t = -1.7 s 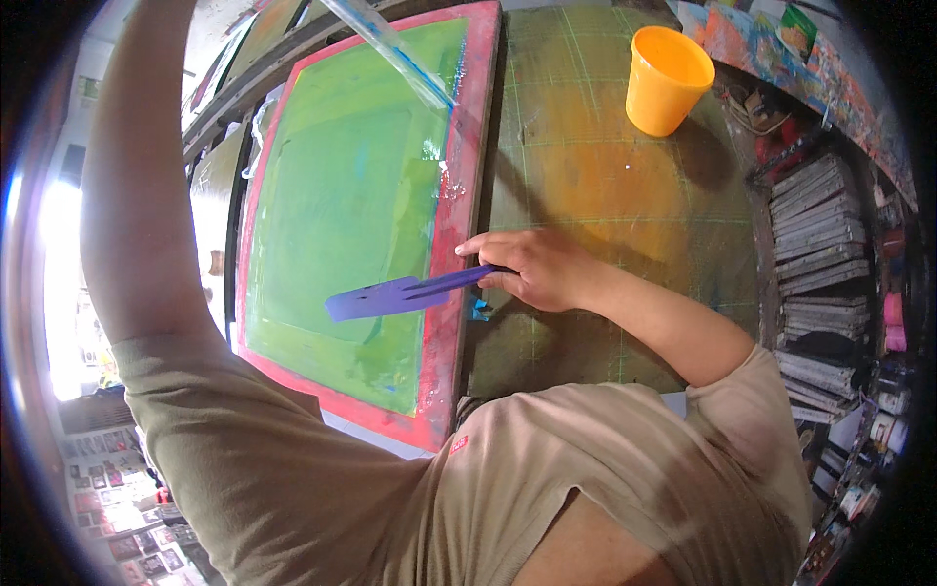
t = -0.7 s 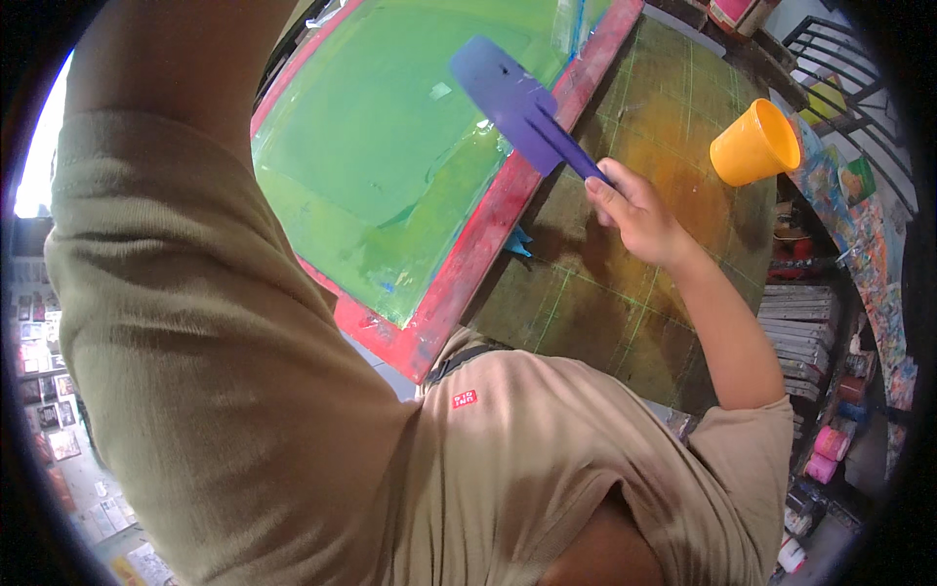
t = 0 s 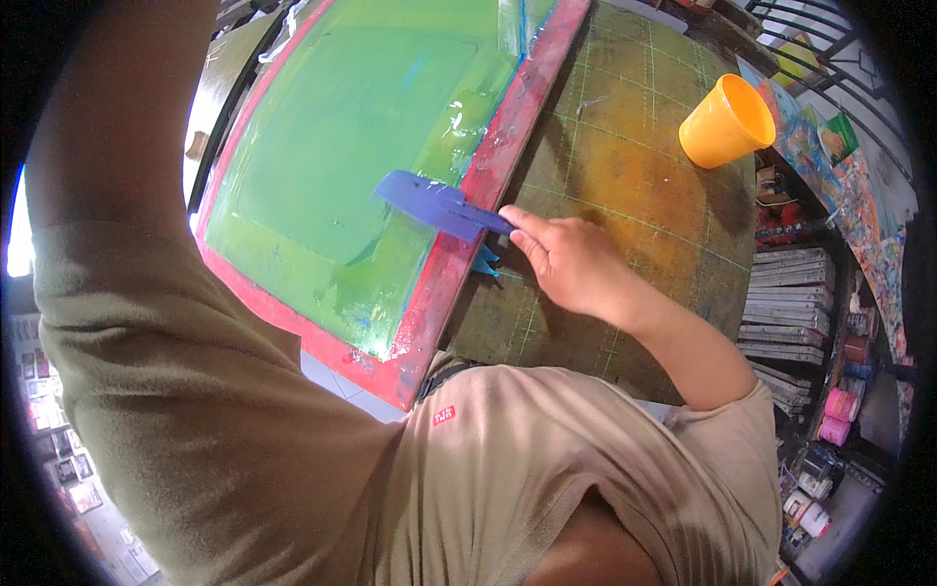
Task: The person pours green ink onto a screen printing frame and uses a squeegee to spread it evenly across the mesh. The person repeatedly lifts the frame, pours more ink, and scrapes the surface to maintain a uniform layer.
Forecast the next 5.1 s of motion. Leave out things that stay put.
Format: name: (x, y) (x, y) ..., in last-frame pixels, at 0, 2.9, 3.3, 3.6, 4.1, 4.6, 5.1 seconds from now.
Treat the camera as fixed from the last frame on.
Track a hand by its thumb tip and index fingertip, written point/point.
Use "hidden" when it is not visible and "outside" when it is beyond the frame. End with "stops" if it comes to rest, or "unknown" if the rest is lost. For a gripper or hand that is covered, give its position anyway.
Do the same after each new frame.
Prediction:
purple plastic spatula: (451, 211) (573, 106) (549, 86) (566, 92) (614, 160) (550, 249) (639, 312)
clear tape strip with blue ink: (514, 26) hidden hidden hidden outside (377, 137) (420, 169)
right hand: (516, 236)/(508, 213) (634, 129)/(626, 119) (607, 106)/(600, 96) (622, 112)/(615, 102) (658, 211)/(655, 187) (616, 284)/(613, 259) (647, 379)/(661, 358)

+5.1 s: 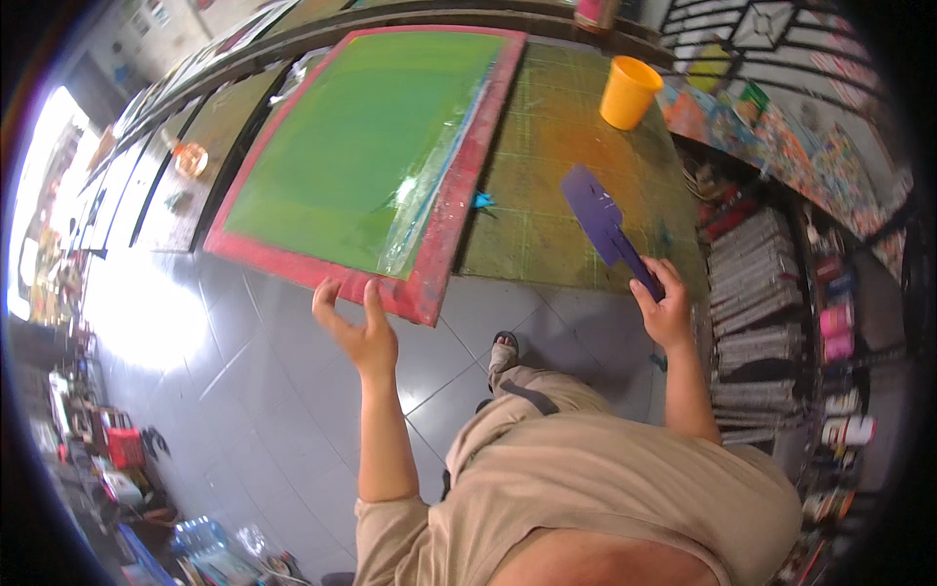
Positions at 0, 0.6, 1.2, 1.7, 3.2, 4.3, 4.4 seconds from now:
purple plastic spatula: (606, 229) (706, 263) (738, 238) (679, 134) (708, 80) (653, 88) (631, 73)
orange plastic cup: (630, 92) (630, 92) (630, 92) (630, 92) (633, 5) stops
left hand: (368, 284)/(334, 282) (472, 362)/(446, 353) (627, 228)/(569, 203) (635, 223)/(574, 209) (638, 21)/(612, 10) (607, 103)/(587, 94) (573, 145)/(549, 149)
right hand: (634, 283)/(638, 262) (714, 313)/(722, 297) (749, 272)/(750, 261) (699, 163)/(697, 152) (714, 101)/(714, 97) (670, 89)/(667, 82) (654, 83)/(651, 77)

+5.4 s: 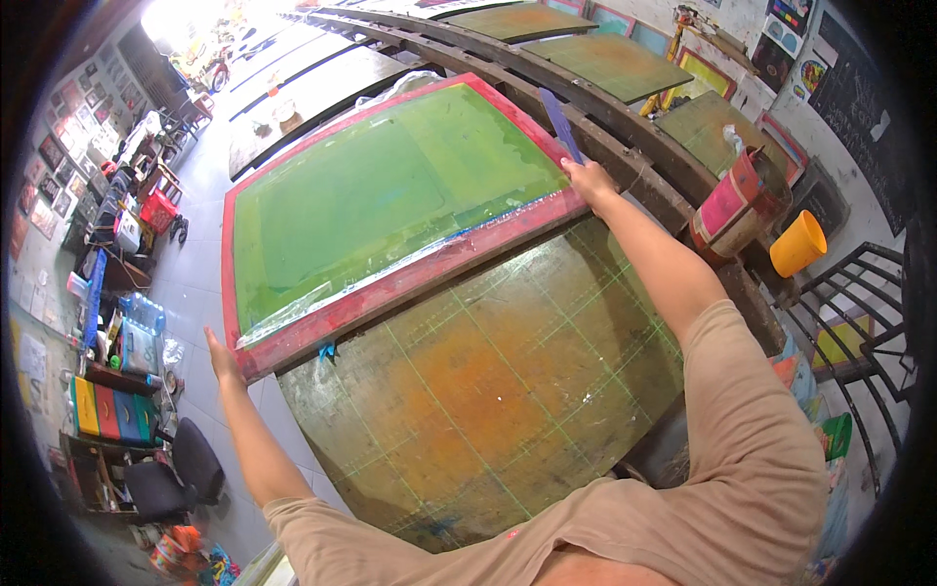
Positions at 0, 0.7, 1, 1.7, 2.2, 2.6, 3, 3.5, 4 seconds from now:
purple plastic spatula: (562, 129) (657, 161) (718, 254) (722, 277) (720, 293) (721, 283) (723, 323) (722, 367) (750, 290)
red-framed green printing screen: (388, 205) (409, 259) (494, 393) (508, 408) (514, 412) (517, 407) (522, 423) (517, 430) (532, 416)
left hand: (203, 324)/(220, 329) (173, 456)/(215, 440) (248, 583)/(280, 567) (295, 580)/(299, 554) (292, 576)/(304, 551) (286, 578)/(281, 556) outside/(279, 569) (288, 573)/(312, 557) (291, 584)/(312, 557)
right hand: (563, 159)/(574, 172) (647, 181)/(635, 191) (709, 282)/(688, 283) (717, 322)/(700, 320) (710, 319)/(696, 321) (708, 311)/(696, 314) (712, 308)/(701, 314) (729, 318)/(717, 311) (730, 316)/(719, 310)

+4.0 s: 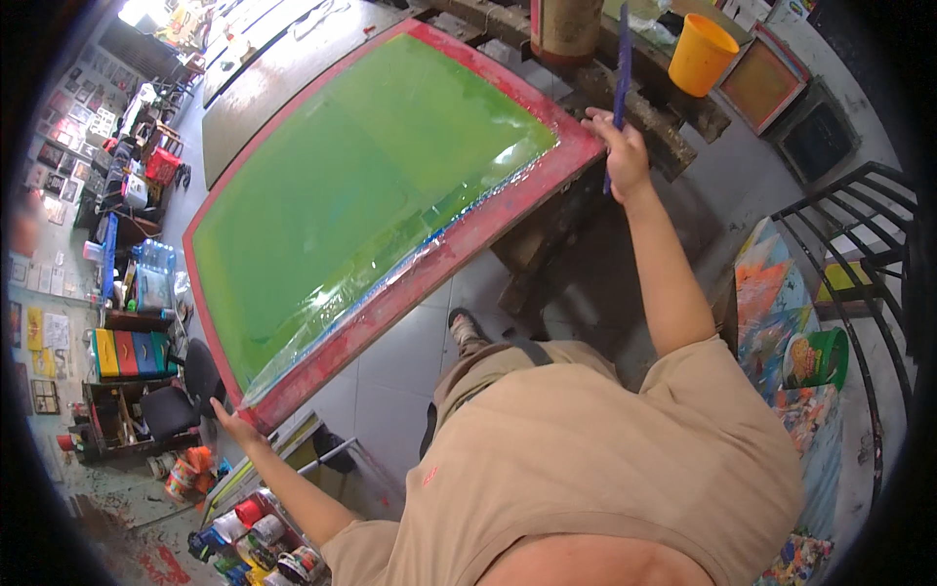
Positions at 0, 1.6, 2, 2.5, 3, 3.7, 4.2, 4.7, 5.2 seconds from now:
purple plastic spatula: (621, 91) (620, 78) (619, 73) (610, 76) (601, 70) (634, 97) (556, 28) (421, 32) (395, 45)
red-framed green printing screen: (366, 205) (329, 210) (357, 183) (371, 184) (369, 180) (353, 182) (283, 182) (275, 247) (303, 265)
left hand: (208, 400)/(236, 385) (224, 384)/(256, 385) (220, 366)/(248, 368) (222, 361)/(243, 359) (224, 361)/(243, 362) (207, 285)/(230, 278) (172, 357)/(196, 341) (217, 456)/(233, 432) (255, 488)/(273, 466)
right hand: (596, 117)/(587, 116) (600, 106)/(593, 105) (599, 104)/(595, 102) (595, 108)/(598, 103) (588, 120)/(603, 123) (602, 135)/(611, 127) (529, 86)/(535, 72) (428, 82)/(431, 74) (418, 84)/(420, 80)

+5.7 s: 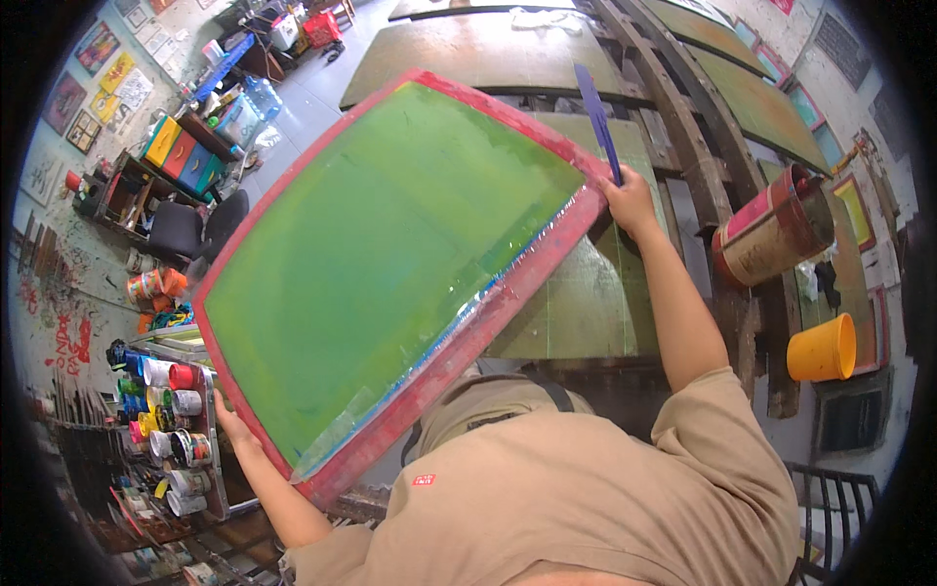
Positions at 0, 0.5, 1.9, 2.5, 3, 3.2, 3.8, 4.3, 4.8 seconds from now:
purple plastic spatula: (600, 125) (597, 128) (651, 152) (650, 153) (651, 161) (652, 156) (622, 151) (649, 169) (682, 258)
red-framed green printing screen: (384, 267) (379, 265) (395, 269) (401, 269) (389, 281) (396, 272) (414, 270) (424, 264) (424, 264)
clear tape strip with blue ink: (439, 337) (439, 337) (439, 337) (458, 330) (422, 337) (406, 327) (499, 195) (511, 197) (492, 218)
left hand: (210, 388)/(239, 375) (213, 383)/(228, 376) (310, 376)/(280, 330) (370, 411)/(365, 391) (341, 404)/(329, 389) (323, 364)/(320, 341) (479, 104)/(442, 94) (510, 107)/(529, 114) (496, 173)/(515, 157)
right hand: (598, 179)/(602, 172) (588, 172)/(593, 166) (619, 175)/(632, 163) (623, 172)/(631, 162) (622, 165)/(627, 162) (629, 167)/(635, 169) (611, 169)/(626, 165) (633, 204)/(643, 210) (654, 298)/(651, 296)

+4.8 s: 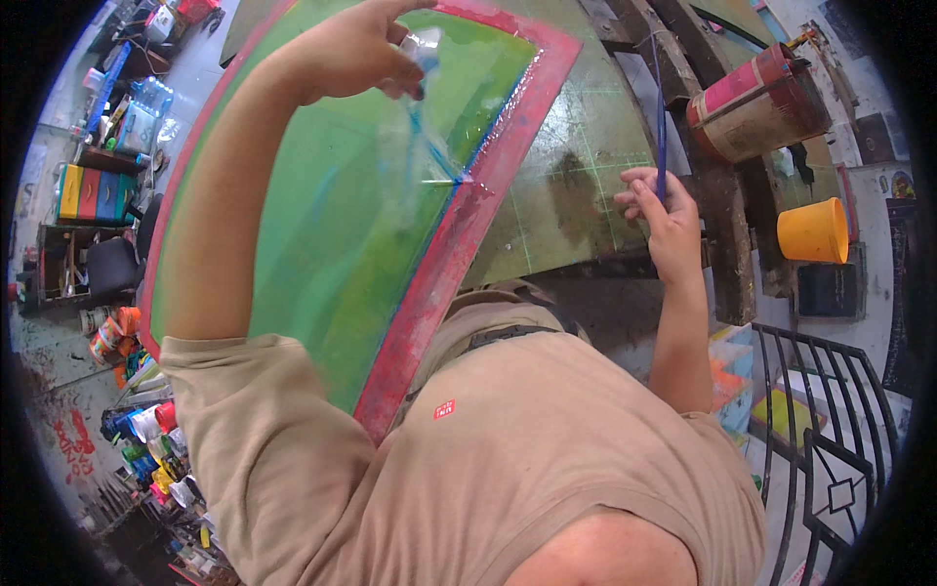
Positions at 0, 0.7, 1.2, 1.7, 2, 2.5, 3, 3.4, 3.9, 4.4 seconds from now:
purple plastic spatula: (660, 135) (649, 168) (589, 180) (530, 246) (470, 287) (410, 286) (413, 284) (416, 284) stops
clear tape strip with blue ink: (417, 125) (445, 89) (493, 46) (489, 72) (474, 68) (489, 64) (470, 50) (457, 41) (455, 30) (486, 19)
left hand: (413, 67)/(433, 45) (409, 17)/(420, 22) (489, 107)/(500, 58) (447, 136)/(491, 60) (442, 146)/(483, 66) (457, 135)/(494, 58) (442, 118)/(495, 51) (446, 119)/(500, 51) (447, 115)/(502, 39) (472, 101)/(527, 18)
right hand: (635, 182)/(629, 179) (621, 213)/(617, 213) (598, 260)/(606, 260) (573, 304)/(582, 283) (543, 324)/(546, 292) (495, 307)/(499, 282) (494, 308)/(501, 285) (496, 306)/(502, 284) (500, 309)/(510, 286) (502, 309)/(515, 286)

